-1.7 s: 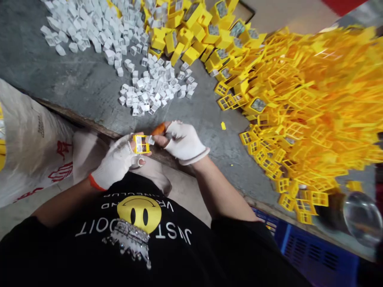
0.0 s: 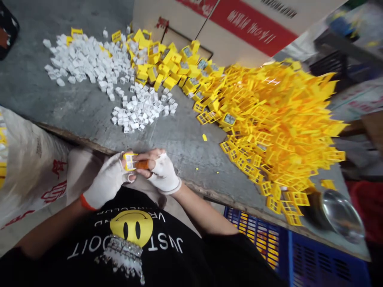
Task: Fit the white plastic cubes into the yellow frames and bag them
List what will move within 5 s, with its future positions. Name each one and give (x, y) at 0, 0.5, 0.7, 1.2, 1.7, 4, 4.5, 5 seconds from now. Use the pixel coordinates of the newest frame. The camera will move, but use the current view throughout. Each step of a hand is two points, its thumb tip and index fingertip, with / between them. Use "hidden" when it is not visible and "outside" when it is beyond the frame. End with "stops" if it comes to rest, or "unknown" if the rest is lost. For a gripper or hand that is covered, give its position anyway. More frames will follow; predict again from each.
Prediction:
yellow four-slot plastic frame: (129, 162) (122, 148) (124, 152) (131, 157) (138, 165) hidden hidden hidden
small white plastic cube: (130, 158) (124, 144) (126, 148) (134, 154) (140, 161) hidden hidden hidden
small white plastic cube: (131, 165) (126, 153) (128, 157) (134, 162) (142, 166) hidden hidden hidden
yellow plastic box housing: hidden hidden hidden (168, 140) (162, 145) hidden hidden hidden
yellow four-slot plastic frame: hidden hidden hidden hidden hidden hidden (148, 145) (131, 170)
left hand: (129, 157)/(131, 154) (118, 145)/(120, 143) (121, 148)/(122, 146) (128, 153)/(131, 153) (134, 161)/(137, 156) unknown
right hand: (134, 168)/(133, 167) (147, 100)/(146, 94) (151, 77)/(150, 66) (172, 138)/(169, 134) (156, 156)/(157, 136) (161, 124)/(159, 119) (155, 149)/(155, 148) unknown

